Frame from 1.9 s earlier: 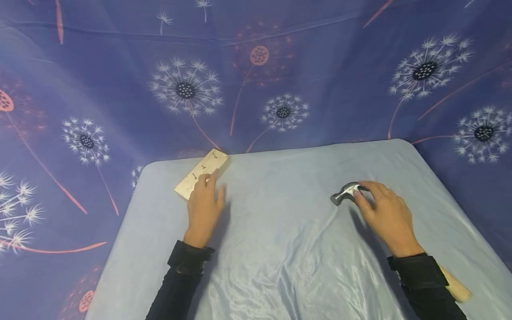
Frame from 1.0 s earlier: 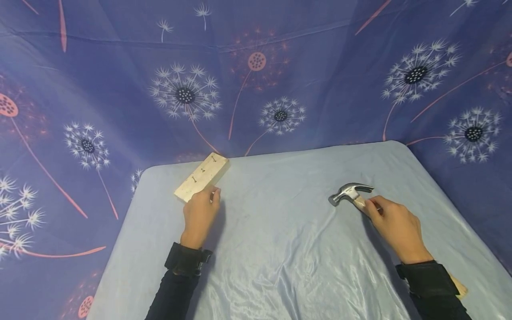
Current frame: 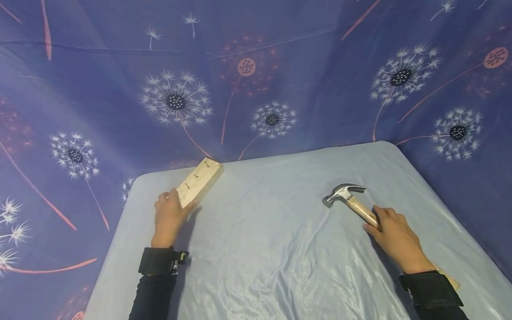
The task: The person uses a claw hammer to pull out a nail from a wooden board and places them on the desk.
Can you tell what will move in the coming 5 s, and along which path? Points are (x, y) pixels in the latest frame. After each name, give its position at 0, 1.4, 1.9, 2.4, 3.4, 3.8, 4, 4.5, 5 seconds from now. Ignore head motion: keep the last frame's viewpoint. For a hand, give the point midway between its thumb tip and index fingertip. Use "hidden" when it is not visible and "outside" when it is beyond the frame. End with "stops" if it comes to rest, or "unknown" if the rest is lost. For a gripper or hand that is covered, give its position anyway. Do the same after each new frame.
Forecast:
claw hammer with wooden handle: (384, 228) (383, 226) (383, 224) (384, 226) (364, 220) (356, 221) (354, 220) (348, 221) (344, 221)
wooden board: (196, 184) (197, 184) (198, 185) (208, 188) (241, 193) (255, 196) stops
left hand: (184, 198) (187, 202) (188, 204) (197, 205) (232, 209) (243, 214) (247, 215) (250, 216) (279, 206)
right hand: (374, 219) (373, 222) (372, 218) (373, 220) (352, 215) (344, 218) (340, 218) (335, 220) (330, 222)

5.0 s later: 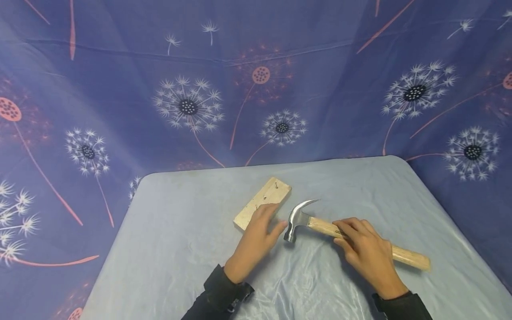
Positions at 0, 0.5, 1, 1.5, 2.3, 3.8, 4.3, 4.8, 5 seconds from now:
claw hammer with wooden handle: (352, 235) (350, 237) (345, 238) (351, 233) (347, 212) (356, 204) stops
left hand: (286, 215) (296, 224) (295, 233) (293, 232) (290, 221) (300, 231) (305, 237) (307, 239) (308, 239)
right hand: (337, 235) (333, 236) (330, 239) (337, 238) (352, 231) (359, 203) (356, 205) (353, 207) (350, 208)

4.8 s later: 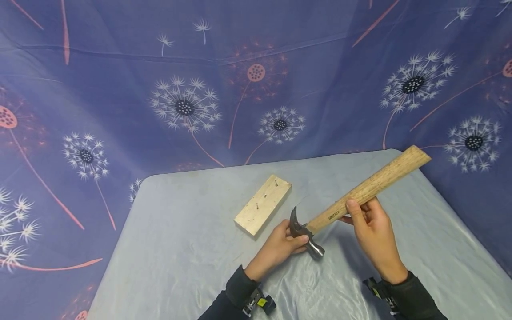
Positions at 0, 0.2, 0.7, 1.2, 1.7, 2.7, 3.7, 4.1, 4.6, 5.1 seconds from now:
claw hammer with wooden handle: (354, 198) (352, 200) (344, 197) (325, 188) (294, 178) (249, 171) (247, 168) (250, 168) (251, 170) (256, 170)
left hand: (307, 236) (308, 237) (295, 236) (254, 210) (253, 225) stops
right hand: (353, 202) (349, 204) (340, 202) (322, 195) (293, 182) (246, 172) (245, 165) (248, 168) (250, 173) (254, 175)

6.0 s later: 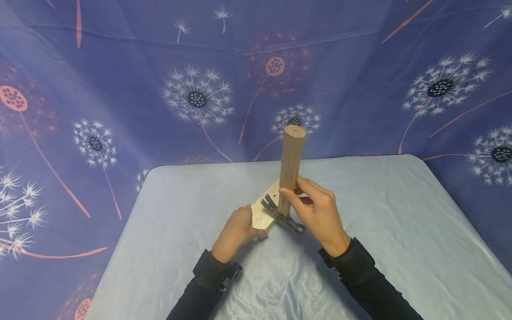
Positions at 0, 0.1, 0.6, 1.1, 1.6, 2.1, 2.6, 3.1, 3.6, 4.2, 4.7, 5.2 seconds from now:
claw hammer with wooden handle: (289, 176) (291, 177) (310, 180) (313, 179) (314, 179) (312, 180) (313, 181) (312, 182) (312, 184) (313, 187) (314, 188) (317, 189)
small metal nail: (268, 204) (269, 204) (273, 209) (274, 209) (272, 211) (271, 213) (252, 197) (241, 209) (231, 218) stops
left hand: (261, 228) (261, 229) (261, 226) (261, 220) (275, 217) (275, 219) (252, 199) (241, 210) (231, 220) (230, 224) (241, 202) (267, 218)
right hand: (287, 187) (289, 188) (304, 194) (307, 194) (308, 195) (309, 196) (310, 195) (310, 195) (311, 197) (311, 198) (312, 199) (315, 200)

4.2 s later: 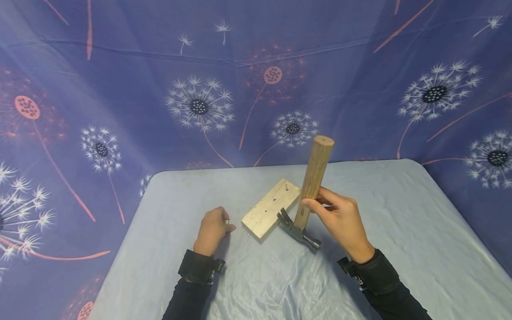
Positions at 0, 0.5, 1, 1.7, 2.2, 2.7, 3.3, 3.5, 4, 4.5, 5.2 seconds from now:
claw hammer with wooden handle: (310, 189) (311, 190) (314, 191) (310, 189) (287, 173) (272, 165) (263, 159) (262, 159) (261, 159) (267, 157) (292, 164)
left hand: (231, 227) (242, 205) (267, 222) (266, 222) (265, 223) (263, 221) stops
right hand: (309, 200) (310, 201) (313, 202) (309, 199) (286, 178) (267, 168) (257, 160) (255, 158) (258, 158) (266, 160) (289, 171)

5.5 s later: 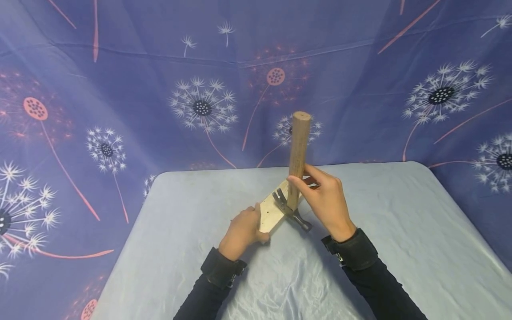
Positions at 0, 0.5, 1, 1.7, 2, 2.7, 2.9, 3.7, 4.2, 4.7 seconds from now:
claw hammer with wooden handle: (297, 166) (312, 177) (313, 184) (318, 189) (315, 192) (314, 191) (313, 193) (315, 195) (321, 195) (323, 193)
small metal nail: (278, 196) (280, 200) (277, 208) (272, 215) (259, 201) (245, 199) (236, 207) (230, 222) hidden hidden
left hand: (264, 222) (264, 223) (269, 217) (276, 222) (261, 206) (245, 201) (236, 210) (230, 226) (247, 209) (269, 227)
right hand: (294, 174) (309, 185) (310, 193) (313, 200) (313, 201) (312, 199) (310, 202) (313, 203) (319, 203) (321, 200)

